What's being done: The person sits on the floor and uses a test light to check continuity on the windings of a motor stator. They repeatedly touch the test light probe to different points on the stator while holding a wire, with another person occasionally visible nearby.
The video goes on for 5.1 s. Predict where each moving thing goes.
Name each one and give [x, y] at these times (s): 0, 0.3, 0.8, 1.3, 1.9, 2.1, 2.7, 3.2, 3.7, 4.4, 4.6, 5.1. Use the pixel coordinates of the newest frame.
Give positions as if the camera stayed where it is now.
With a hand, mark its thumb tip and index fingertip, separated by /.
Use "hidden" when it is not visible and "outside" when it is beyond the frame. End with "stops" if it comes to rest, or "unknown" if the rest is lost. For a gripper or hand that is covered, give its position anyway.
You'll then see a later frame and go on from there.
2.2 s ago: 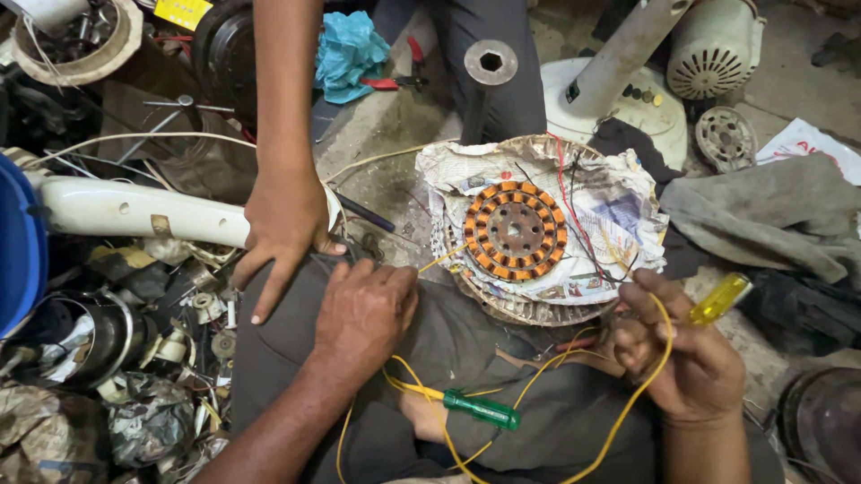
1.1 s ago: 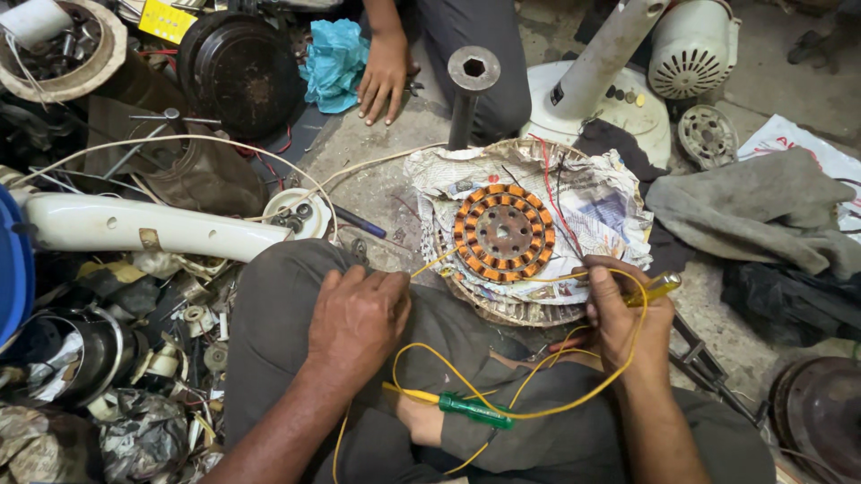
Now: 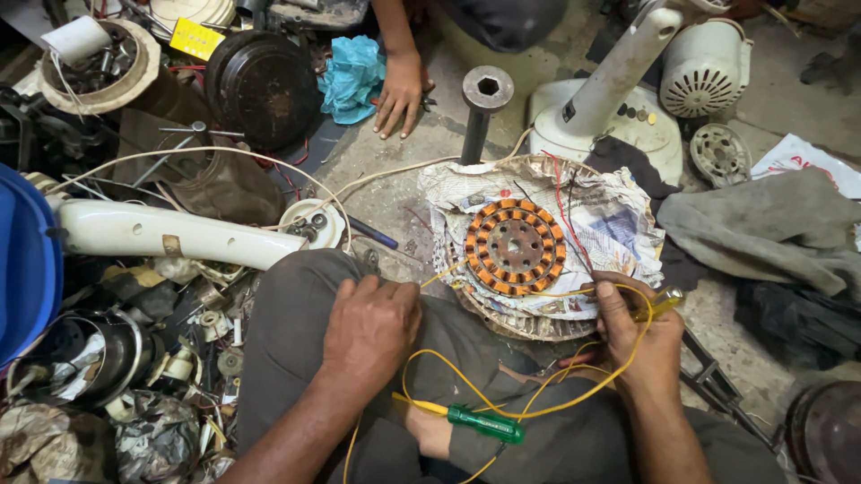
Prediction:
yellow test lead wire: [430, 281] [428, 277] [433, 283] [434, 282] [437, 287] [450, 299] [452, 311] stops
yellow test lead wire: [632, 352] [631, 352] [634, 354] [634, 353] [630, 360] [630, 366] [628, 369] [627, 370] [627, 369] [624, 372] [625, 371] [631, 373]
left hand: [415, 307]/[406, 308] [416, 306]/[407, 301] [421, 311]/[410, 311] [421, 310]/[413, 304] [423, 320]/[416, 307] [428, 326]/[422, 319] [427, 337]/[419, 332] stops

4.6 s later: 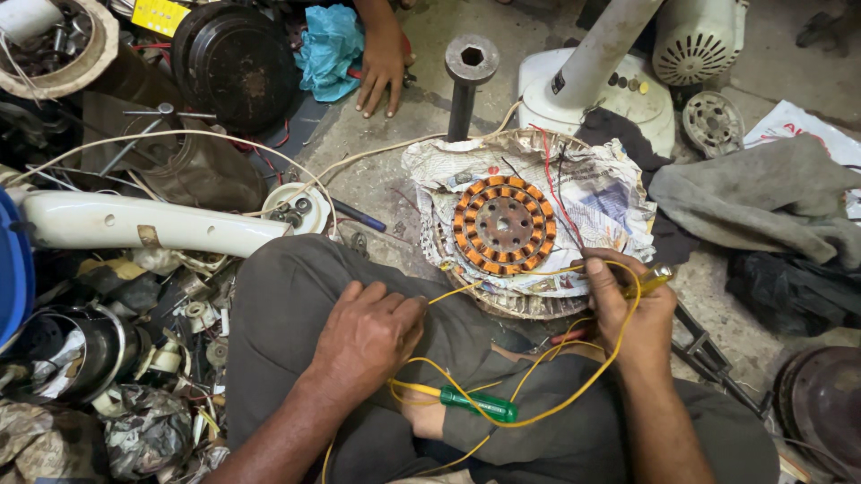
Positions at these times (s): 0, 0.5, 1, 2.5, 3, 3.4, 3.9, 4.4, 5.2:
yellow-handled tester screwdriver: [647, 282] [655, 283] [652, 283] [660, 292] [471, 406] [701, 345] [643, 282] [634, 285] [632, 276]
yellow test lead wire: [440, 297] [442, 296] [443, 296] [440, 286] [453, 290] [335, 240] [312, 218] [318, 220] [320, 220]
yellow test lead wire: [618, 344] [623, 346] [623, 346] [622, 362] [471, 320] [343, 347] [331, 314] stops
left hand: [418, 323]/[411, 317] [417, 324]/[414, 314] [419, 322]/[413, 314] [420, 309]/[415, 297] [452, 301]/[476, 305] [333, 245]/[344, 258] [313, 235]/[325, 235] [315, 234]/[330, 241] [317, 232]/[332, 239]
right hand: [593, 264]/[590, 254] [595, 264]/[594, 255] [593, 262]/[592, 253] [603, 268]/[609, 258] [463, 359]/[471, 325] [669, 279]/[603, 273] [576, 258]/[576, 258] [568, 259]/[572, 265] [568, 252]/[571, 259]

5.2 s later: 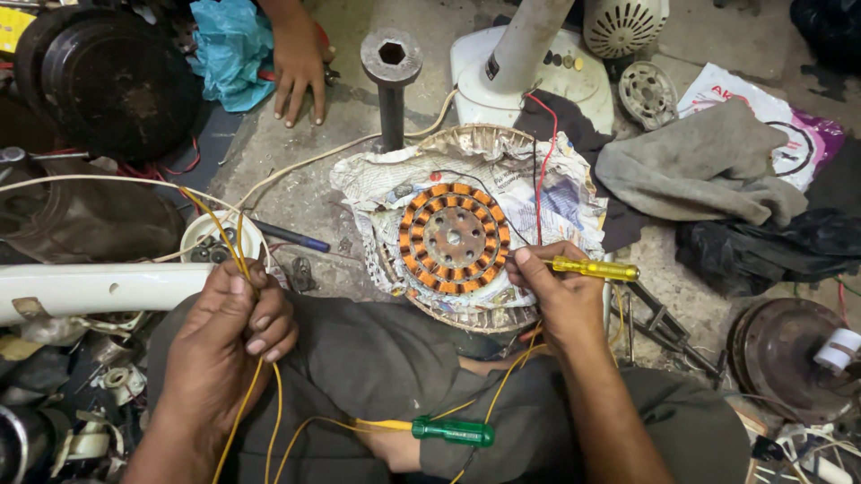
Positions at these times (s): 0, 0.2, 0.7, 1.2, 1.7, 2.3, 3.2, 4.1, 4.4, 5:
yellow-handled tester screwdriver: [589, 269] [589, 269] [589, 268] [588, 269] [586, 267] [595, 270] [595, 321] [626, 286] stops
yellow test lead wire: [242, 263] [243, 263] [243, 264] [243, 265] [244, 262] [244, 257] [395, 294] [411, 313] [410, 302] [419, 320]
yellow test lead wire: [277, 372] [278, 372] [277, 374] [279, 375] [278, 372] [279, 367] [523, 407] [594, 391] stops
left hand: [240, 278]/[260, 283] [240, 278]/[260, 283] [239, 277]/[259, 286] [241, 278]/[259, 286] [243, 279]/[261, 286] [244, 277]/[261, 284] [396, 314]/[404, 301] [390, 344]/[388, 321] [390, 331]/[392, 308] [395, 350]/[398, 326]
right hand: [523, 252]/[527, 257] [524, 252]/[527, 257] [523, 255]/[527, 258] [523, 254]/[524, 256] [525, 252]/[526, 255] [531, 250]/[533, 253] [541, 315]/[541, 306] [574, 275]/[584, 284] stops

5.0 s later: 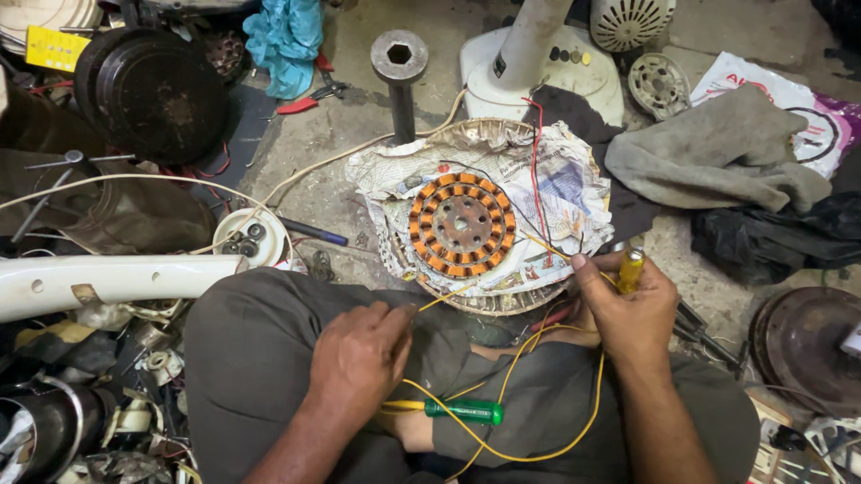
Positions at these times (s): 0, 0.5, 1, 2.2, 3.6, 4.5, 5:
yellow-handled tester screwdriver: [630, 272] [632, 270] [636, 267] [631, 270] [597, 276] [562, 301] [563, 303]
yellow test lead wire: [430, 305] [429, 302] [436, 296] [407, 286] [408, 283] [409, 285] [414, 292]
yellow test lead wire: [600, 376] [601, 372] [600, 384] [597, 375] [587, 378] [573, 385] [573, 386]
left hand: [408, 334]/[410, 311] [407, 337]/[411, 307] [416, 327]/[419, 305] [389, 317]/[388, 293] [391, 313]/[387, 292] [392, 314]/[388, 295] [398, 322]/[396, 300]
right hand: [580, 261]/[592, 268] [581, 262]/[592, 270] [584, 260]/[596, 269] [580, 260]/[592, 268] [564, 263]/[580, 273] [547, 272]/[564, 277] [546, 275]/[565, 280]

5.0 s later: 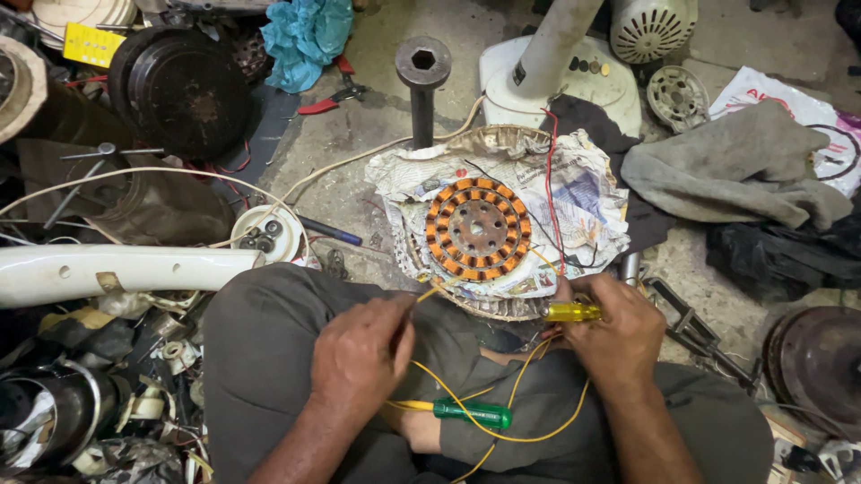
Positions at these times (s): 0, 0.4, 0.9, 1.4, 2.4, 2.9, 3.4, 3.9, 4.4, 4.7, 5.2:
yellow-handled tester screwdriver: [574, 312] [575, 307] [575, 307] [577, 307] [575, 314] [605, 308] [473, 354] [622, 242] [600, 248] [601, 242] [598, 241]
yellow test lead wire: [426, 294] [392, 271] [395, 274] [394, 273] [396, 273] [386, 266] [426, 294] [206, 252] stops
yellow test lead wire: [583, 395] [583, 394] [584, 393] [584, 392] [582, 394] [583, 394] [438, 367] [266, 370] stops
left hand: [409, 324]/[408, 302] [379, 304]/[373, 282] [381, 303]/[374, 296] [381, 302]/[373, 296] [381, 303]/[374, 296] [374, 290]/[368, 279] [422, 321]/[440, 317] [204, 267]/[225, 273] [195, 274]/[220, 280] stops
right hand: [558, 283]/[577, 288] [561, 281]/[577, 285] [562, 281]/[576, 283] [563, 279]/[579, 282] [561, 282]/[579, 287] [580, 273]/[592, 276] [443, 321]/[453, 328] [551, 248]/[553, 245] [527, 261]/[537, 263] [527, 260]/[535, 262] [523, 257]/[531, 258]

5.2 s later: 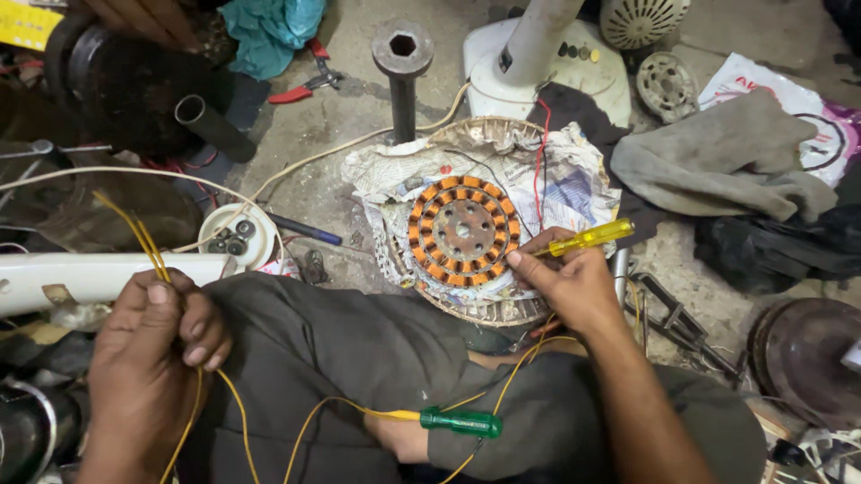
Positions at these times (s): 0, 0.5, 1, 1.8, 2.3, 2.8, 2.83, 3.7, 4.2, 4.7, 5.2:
yellow-handled tester screwdriver: [587, 239] [564, 245] [568, 242] [582, 240] [581, 240] [578, 240] [579, 239] [579, 238] [579, 234] stops
yellow test lead wire: [160, 265] [150, 258] [139, 251] [160, 264] stops
left hand: [155, 287]/[184, 292] [190, 271]/[211, 290] [157, 281]/[178, 300] [160, 286]/[186, 289] stops

